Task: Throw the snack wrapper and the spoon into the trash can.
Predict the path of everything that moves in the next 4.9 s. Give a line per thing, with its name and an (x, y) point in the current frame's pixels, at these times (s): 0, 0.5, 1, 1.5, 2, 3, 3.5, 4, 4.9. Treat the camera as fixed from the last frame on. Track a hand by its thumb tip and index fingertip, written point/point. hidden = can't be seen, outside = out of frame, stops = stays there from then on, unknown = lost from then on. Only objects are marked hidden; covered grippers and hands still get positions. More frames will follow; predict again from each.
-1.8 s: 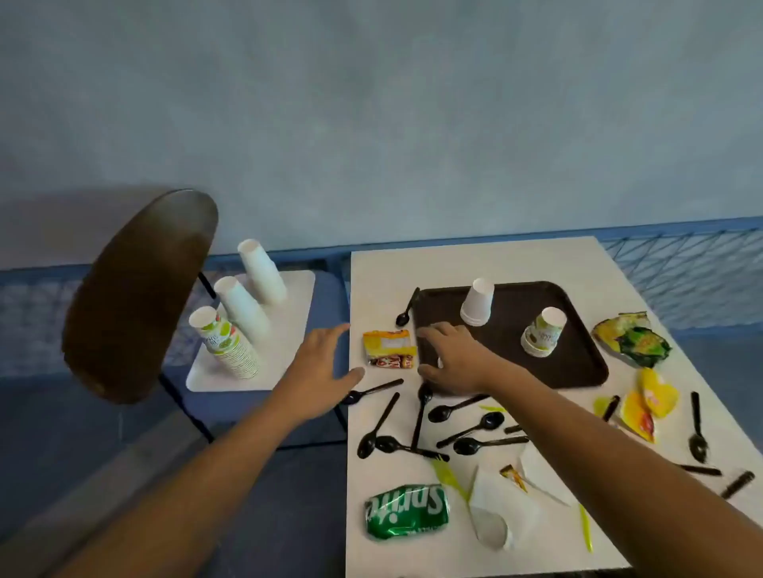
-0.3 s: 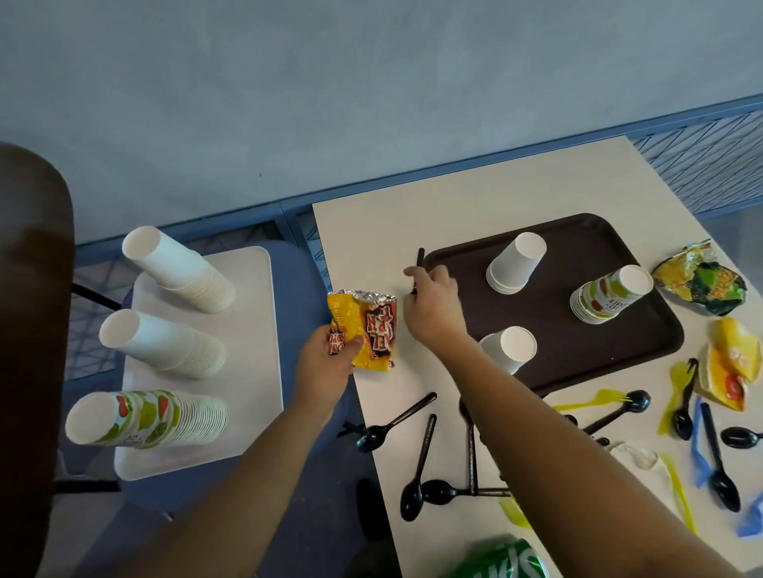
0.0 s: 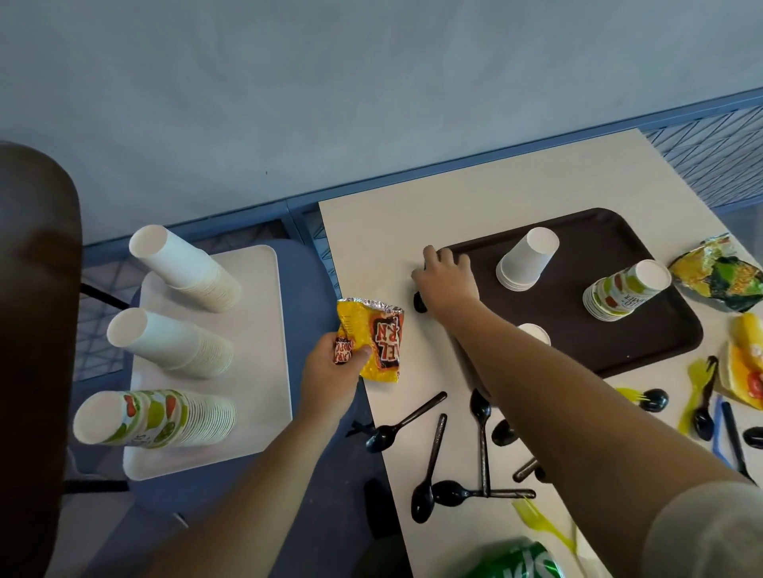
yellow and red snack wrapper: (370, 338) (358, 346) (339, 380) (346, 386) (393, 498) (377, 565) outside outside outside
black plastic spoon: (420, 298) (389, 293) (391, 400) (401, 386) (485, 409) (630, 512) outside outside outside
black plastic spoon: (404, 422) (404, 422) (392, 429) (406, 383) (500, 412) (618, 500) outside outside outside
black plastic spoon: (429, 470) (429, 470) (429, 470) (429, 470) (428, 476) (432, 474) (582, 566) outside outside
left hand: (366, 344)/(360, 341) (354, 350)/(348, 351) (342, 387)/(329, 383) (332, 395)/(327, 377) (421, 434)/(459, 422) (394, 487)/(397, 480) outside outside outside
right hand: (437, 293)/(425, 276) (401, 289)/(393, 277) (397, 424)/(400, 394) (432, 391)/(428, 382) (506, 437)/(514, 436) (631, 541)/(627, 533) outside outside outside

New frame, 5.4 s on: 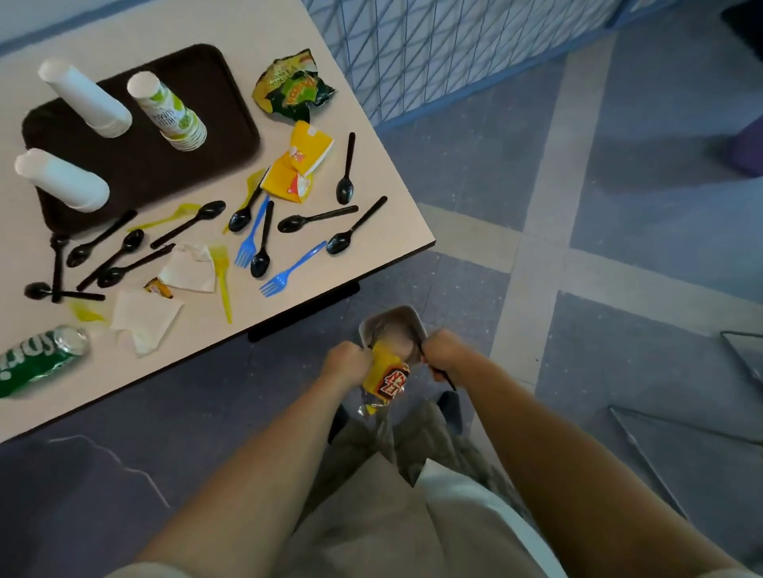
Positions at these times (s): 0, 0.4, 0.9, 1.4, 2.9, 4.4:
yellow and red snack wrapper: (386, 377) (411, 369) (401, 340) (400, 339) hidden hidden
green and yellow snack bag: (292, 87) (292, 87) (292, 87) (292, 87) (292, 87) (248, 82)
left hand: (365, 349)/(362, 365) (392, 352)/(387, 362) (393, 335)/(384, 348) (387, 333)/(372, 322) (140, 137)/(127, 108) (194, 40)/(178, 61)
right hand: (425, 345)/(423, 358) (438, 353)/(437, 352) (407, 328)/(409, 334) (411, 333)/(409, 327) (260, 100)/(271, 81) (244, 73)/(267, 54)

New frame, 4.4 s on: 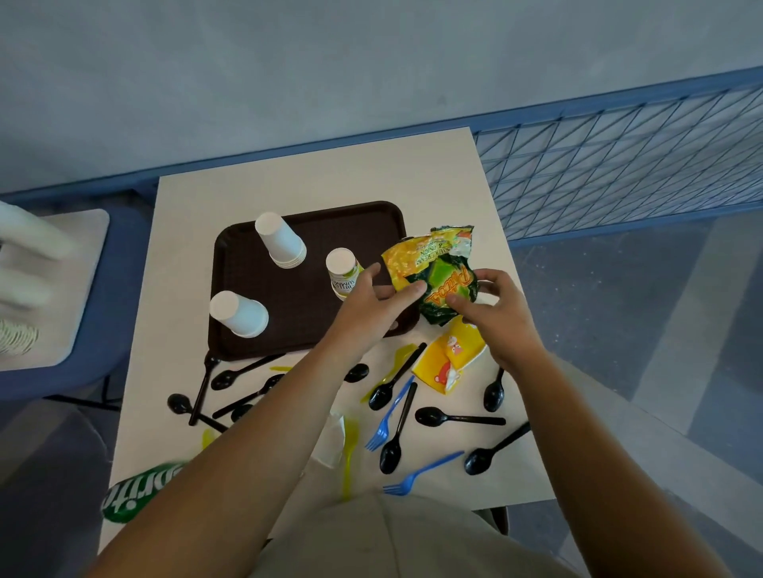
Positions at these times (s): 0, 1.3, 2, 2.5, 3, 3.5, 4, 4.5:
green and yellow snack bag: (432, 272) (390, 318) (386, 321) (395, 329) (392, 327) (388, 327) (385, 329) (386, 339)
yellow wrapper with white label: (465, 338) (466, 305) (409, 334) (416, 332) (413, 329) (408, 329) (405, 331) (404, 342)
yellow wrapper with red print: (436, 367) (436, 367) (436, 367) (436, 367) (436, 367) (438, 366) (449, 360) (474, 344)
black plastic spoon: (495, 391) (495, 391) (495, 391) (501, 374) (495, 369) (460, 325) (477, 319) (488, 319)
left hand: (422, 281)/(387, 265) (385, 319)/(381, 302) (410, 338)/(400, 314) (415, 339)/(405, 314) (411, 334)/(400, 310) (407, 333)/(395, 311) (402, 337)/(392, 312) (403, 350)/(390, 322)
right hand: (448, 297)/(470, 275) (484, 294)/(480, 280) (425, 316)/(424, 298) (524, 374)/(497, 355) (517, 366)/(515, 356) (449, 353)/(468, 350) (457, 359)/(477, 346) (486, 331)/(481, 323)

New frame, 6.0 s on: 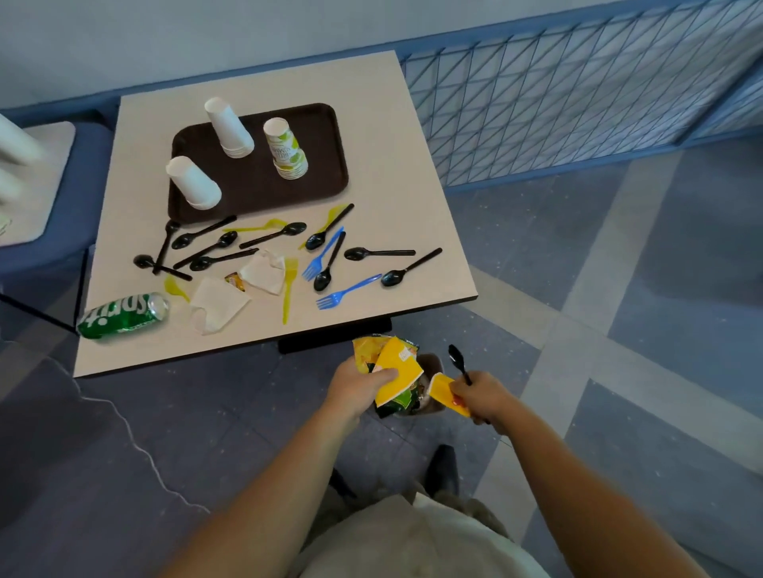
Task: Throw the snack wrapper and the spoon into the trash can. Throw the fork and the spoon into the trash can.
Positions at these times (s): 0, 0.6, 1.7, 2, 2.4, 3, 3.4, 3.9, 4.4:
green and yellow snack bag: (385, 375) (398, 381) (412, 385) (412, 385) (412, 385) (412, 385) (412, 385) hidden hidden
yellow wrapper with white label: (397, 368) (414, 368) hidden hidden hidden hidden hidden hidden hidden
black plastic spoon: (410, 268) (410, 268) (410, 268) (410, 268) (410, 268) (410, 270) (404, 263) (375, 239) (284, 198)
black plastic spoon: (378, 253) (378, 253) (378, 253) (378, 253) (378, 253) (378, 253) (378, 253) (370, 249) (307, 199)
left hand: (399, 373)/(392, 364) (416, 367)/(400, 365) (418, 366)/(391, 355) (423, 363)/(393, 352) (398, 340)/(364, 327) (302, 285)/(295, 270) (287, 257)/(285, 247) (302, 232)/(302, 226) (304, 200)/(308, 215)
right hand: (459, 388)/(462, 399) (445, 388)/(452, 391) (438, 377)/(438, 371) (437, 360)/(431, 362) (410, 328)/(406, 321) (420, 287)/(414, 262) (424, 274)/(419, 264) (384, 245)/(388, 242) (307, 210)/(310, 214)

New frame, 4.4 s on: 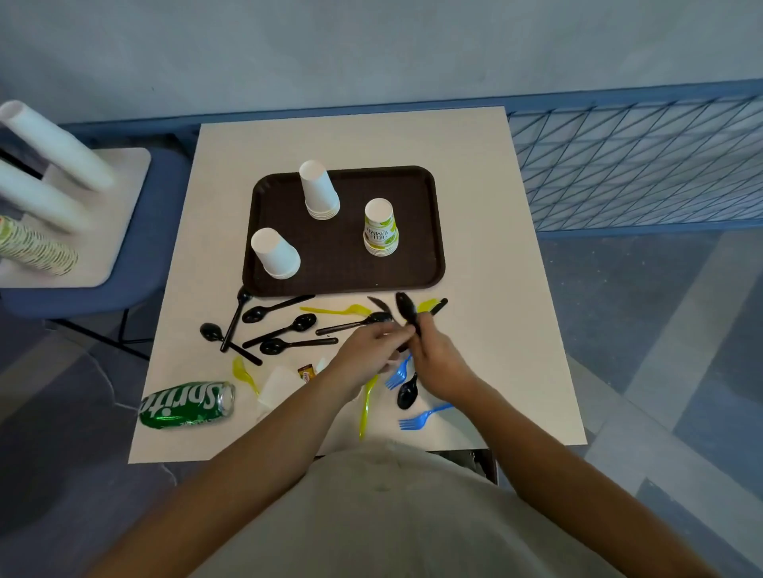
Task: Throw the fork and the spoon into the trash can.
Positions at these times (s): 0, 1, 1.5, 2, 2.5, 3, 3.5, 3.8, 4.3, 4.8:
black plastic spoon: (383, 307) (337, 328) (338, 326) (341, 319) (352, 327) (365, 329) (395, 342) (404, 350) (431, 358) (437, 353)
black plastic spoon: (409, 313) (333, 318) (335, 316) (342, 314) (351, 324) (365, 327) (398, 341) (406, 349) (433, 358) (439, 353)
black plastic spoon: (434, 310) (409, 339) (411, 295) (403, 305) (408, 305) (410, 288) (426, 341) (438, 353) (498, 360) (521, 353)
yellow plastic fork: (426, 306) (426, 306) (426, 306) (407, 328) (408, 326) (407, 299) (429, 353) (439, 360) (495, 362) (530, 352)
black plastic spoon: (409, 391) (409, 391) (409, 391) (409, 391) (409, 391) (409, 391) (409, 391) (430, 386) (474, 377) (515, 341)
blue plastic fork: (398, 372) (398, 372) (398, 372) (398, 372) (398, 372) (398, 372) (398, 372) (398, 372) (411, 364) (455, 358)
left hand: (411, 325)/(408, 333) (343, 316)/(355, 332) (345, 315)/(356, 331) (352, 319)/(360, 337) (363, 334)/(366, 352) (375, 339)/(370, 359) (390, 360)/(376, 365) (391, 368)/(397, 358) (414, 349)/(423, 349) (421, 345)/(421, 340)
right hand: (411, 332)/(413, 336) (429, 326)/(417, 321) (424, 307)/(429, 312) (407, 321)/(420, 324) (409, 321)/(426, 322) (406, 311)/(417, 318) (435, 367)/(429, 358) (454, 370)/(442, 357) (506, 372)/(506, 368) (533, 373)/(533, 382)

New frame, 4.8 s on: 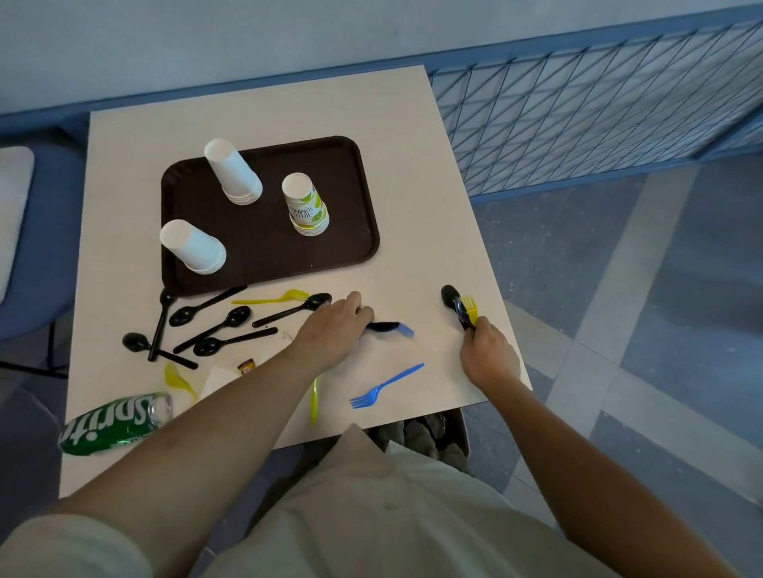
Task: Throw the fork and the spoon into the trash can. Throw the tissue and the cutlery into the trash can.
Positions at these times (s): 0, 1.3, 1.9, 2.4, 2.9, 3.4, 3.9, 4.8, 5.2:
black plastic spoon: (380, 327) (292, 498) (436, 525) (458, 483) hidden hidden hidden hidden hidden
black plastic spoon: (383, 327) (294, 493) (438, 519) (458, 480) hidden hidden hidden hidden hidden
black plastic spoon: (463, 313) (405, 467) (520, 504) (497, 465) hidden hidden hidden hidden hidden
yellow plastic fork: (471, 311) (393, 486) (521, 518) (495, 471) hidden hidden hidden hidden hidden
black plastic spoon: (454, 303) outside outside hidden hidden hidden hidden hidden hidden
blue plastic fork: (399, 329) (297, 567) (420, 529) (483, 510) (442, 448) hidden hidden hidden hidden
blue plastic fork: (385, 386) (385, 386) (385, 386) (385, 386) (385, 386) (385, 386) (385, 386) (360, 338) (262, 345)
left hand: (362, 321)/(363, 315) (303, 514)/(324, 504) (434, 539)/(443, 547) (454, 499)/(465, 518) (438, 443)/(434, 450) (440, 463)/(425, 443) (425, 495)/(399, 463) (257, 384)/(260, 369) (265, 347)/(276, 351)
right hand: (475, 331)/(475, 339) (391, 485)/(394, 504) (525, 533)/(519, 538) (513, 494)/(506, 501) (455, 441)/(454, 444) (472, 449)/(465, 452) (453, 440)/(439, 423) (379, 357)/(380, 355) (278, 366)/(280, 370)

